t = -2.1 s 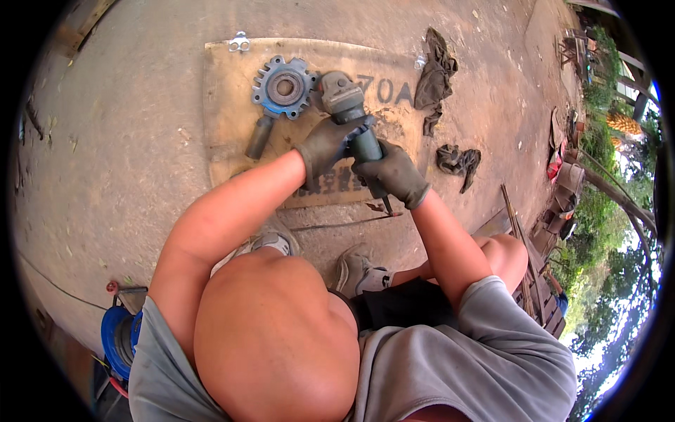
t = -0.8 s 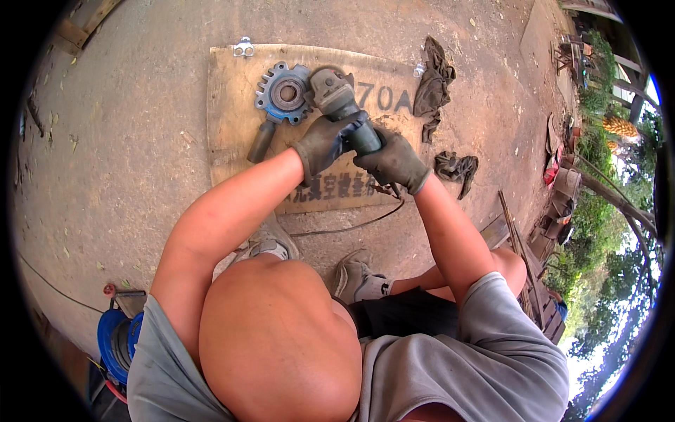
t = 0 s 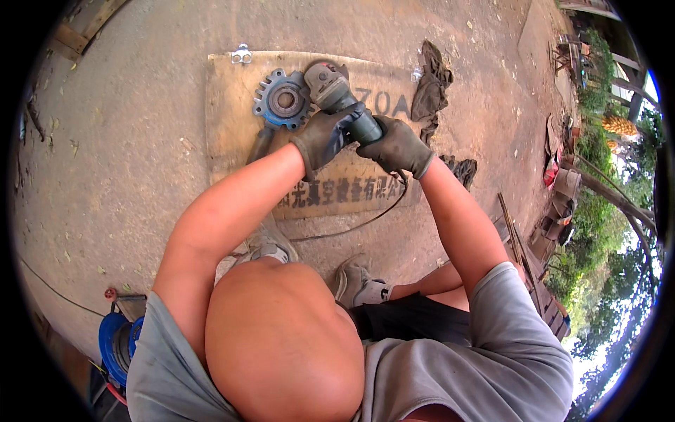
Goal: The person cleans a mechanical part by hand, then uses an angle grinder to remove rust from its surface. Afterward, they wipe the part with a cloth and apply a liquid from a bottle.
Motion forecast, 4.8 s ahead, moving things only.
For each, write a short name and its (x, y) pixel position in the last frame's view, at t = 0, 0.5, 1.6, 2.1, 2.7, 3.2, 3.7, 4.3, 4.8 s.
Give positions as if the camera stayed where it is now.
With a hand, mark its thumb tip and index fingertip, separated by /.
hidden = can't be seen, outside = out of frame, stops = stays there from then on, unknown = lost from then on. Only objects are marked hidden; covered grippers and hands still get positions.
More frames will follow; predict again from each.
green angle grinder: (349, 112) (350, 109) (377, 183) (340, 181) (340, 180) (353, 178) (349, 178) (358, 169) (366, 160)
left hand: (357, 104)/(363, 108) (357, 103)/(364, 106) (353, 206)/(339, 198) (346, 166)/(344, 170) (349, 162)/(345, 171) (365, 161)/(358, 166) (360, 162)/(355, 167) (367, 154)/(361, 161) (376, 144)/(368, 151)
right hand: (362, 152)/(366, 132) (365, 148)/(368, 126) (372, 224)/(372, 205) (340, 221)/(342, 203) (341, 218)/(342, 204) (349, 213)/(349, 199) (349, 215)/(350, 198) (354, 204)/(358, 191) (362, 192)/(363, 183)

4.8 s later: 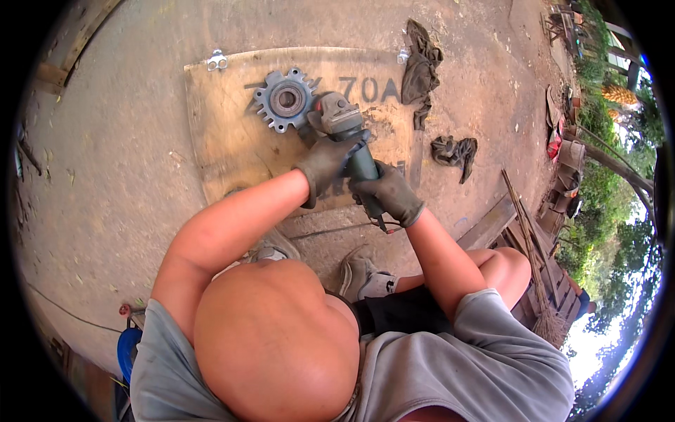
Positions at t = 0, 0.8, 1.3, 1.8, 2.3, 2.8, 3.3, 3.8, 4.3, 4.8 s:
green angle grinder: (355, 152) (356, 149) (366, 167) (368, 170) (385, 158) (394, 167) stops
finned metal part with shaft: (288, 102) (288, 102) (288, 102) (288, 102) (288, 102) (288, 102) (282, 103) (278, 68) (247, 58) hidden
left hand: (364, 133)/(358, 141) (364, 134)/(360, 143) (373, 145)/(368, 153) (377, 154)/(370, 156) (357, 183)/(333, 174) (314, 169)/(302, 148) (317, 150)/(320, 144) (277, 89)/(283, 68) (249, 24)/(238, 13) unknown
right hand: (354, 185)/(356, 174) (353, 186)/(357, 173) (358, 238)/(376, 193) (360, 234)/(363, 194) (358, 191)/(379, 180) (376, 208)/(388, 187) (486, 192)/(484, 177) (474, 195)/(470, 181) (464, 220)/(464, 190) (391, 295)/(389, 267)

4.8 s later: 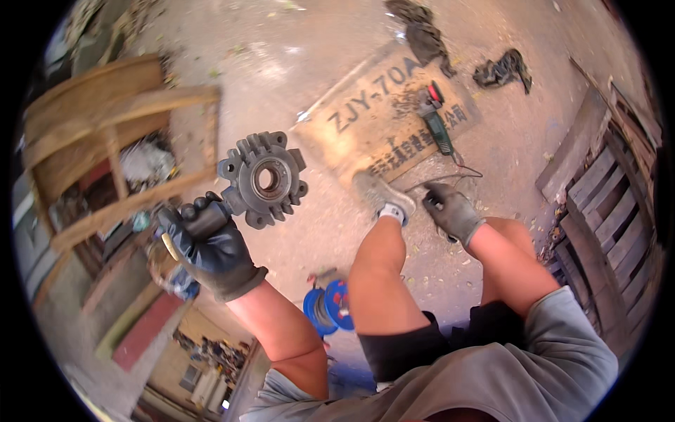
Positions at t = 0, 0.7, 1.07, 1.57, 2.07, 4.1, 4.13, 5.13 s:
finned metal part with shaft: (256, 184) hidden outside outside outside (204, 379) (203, 379) (196, 369)
right hand: (428, 207)/(429, 190) (568, 190)/(571, 181) (431, 180)/(433, 164) (260, 180)/(270, 174) (150, 276)/(153, 274) (183, 328)/(180, 322) (183, 328)/(180, 322) (183, 333)/(183, 330)

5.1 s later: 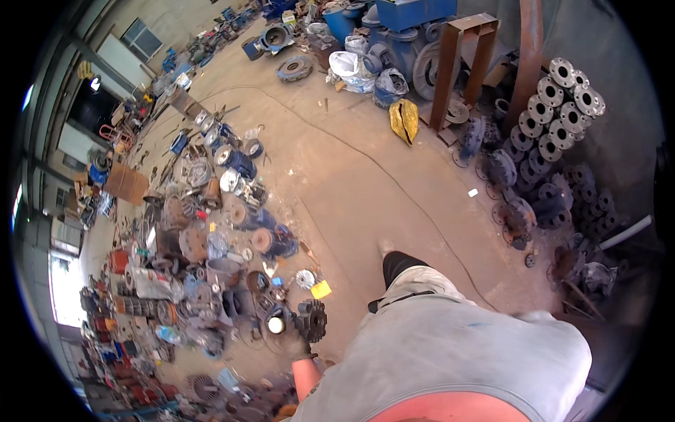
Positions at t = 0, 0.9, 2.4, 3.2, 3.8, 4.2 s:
finned metal part with shaft: (307, 321) (221, 117) (197, 51) (180, 53) (166, 68) (156, 78)
left hand: (285, 315)/(278, 314) (214, 115)/(211, 118) (194, 52)/(193, 54) (179, 54)/(177, 55) (163, 70)/(162, 71) (154, 81)/(154, 82)
right hand: (502, 308)/(503, 304) (334, 73)/(339, 75) (270, 44)/(271, 45) (222, 37)/(224, 37) (201, 54)/(202, 52) (168, 66)/(169, 66)

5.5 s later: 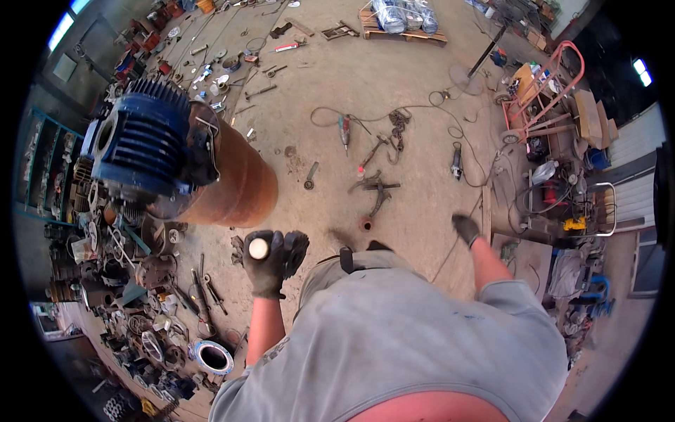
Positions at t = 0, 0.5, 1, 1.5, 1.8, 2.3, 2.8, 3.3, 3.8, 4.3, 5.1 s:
finned metal part with shaft: (290, 251) (251, 88) (220, 47) (200, 55) (206, 64) (239, 86) (241, 99) (236, 100) (241, 90) (241, 90) (247, 97)
claw hammer: (260, 92) (260, 92) (260, 92) (260, 92) (260, 92) (260, 92) (257, 96) (254, 97) (247, 92) stops
left hand: (277, 236)/(268, 236) (247, 92)/(242, 93) (225, 56)/(219, 59) (207, 63)/(204, 68) (213, 72)/(208, 78) (240, 88)/(239, 93) (242, 104)/(240, 108) (235, 115)/(232, 119) (233, 106)/(234, 109) (233, 109)/(234, 110) (238, 113)/(239, 116)
right hand: (450, 222)/(449, 221) (421, 210)/(421, 217) (318, 9)/(320, 10) (248, 38)/(250, 39) (237, 55)/(240, 59) (256, 83)/(257, 86) (258, 97)/(256, 94) (248, 100)/(247, 99) (250, 100)/(248, 99) (244, 109)/(245, 112) (254, 104)/(252, 106)

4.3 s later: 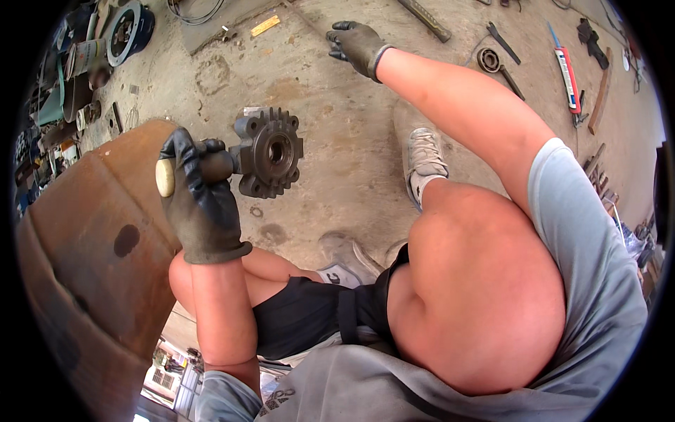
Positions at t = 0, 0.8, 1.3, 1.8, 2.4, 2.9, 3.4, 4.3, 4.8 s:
finned metal part with shaft: (264, 154) (280, 150) (300, 141) (349, 89) (404, 19) (393, 11) (363, 8) (361, 2) outside
left hand: (179, 143)/(191, 137) (219, 125)/(225, 119) (238, 113)/(240, 111) (344, 62)/(332, 50) outside outside outside outside (206, 36)/(298, 3)
right hand: (327, 32)/(327, 32) (351, 71)/(353, 54) (373, 67)/(375, 50) (416, 35)/(420, 27) (467, 55)/(471, 48) (482, 85)/(485, 81) (480, 69)/(484, 66) (460, 42)/(468, 34) (308, 6)/outside

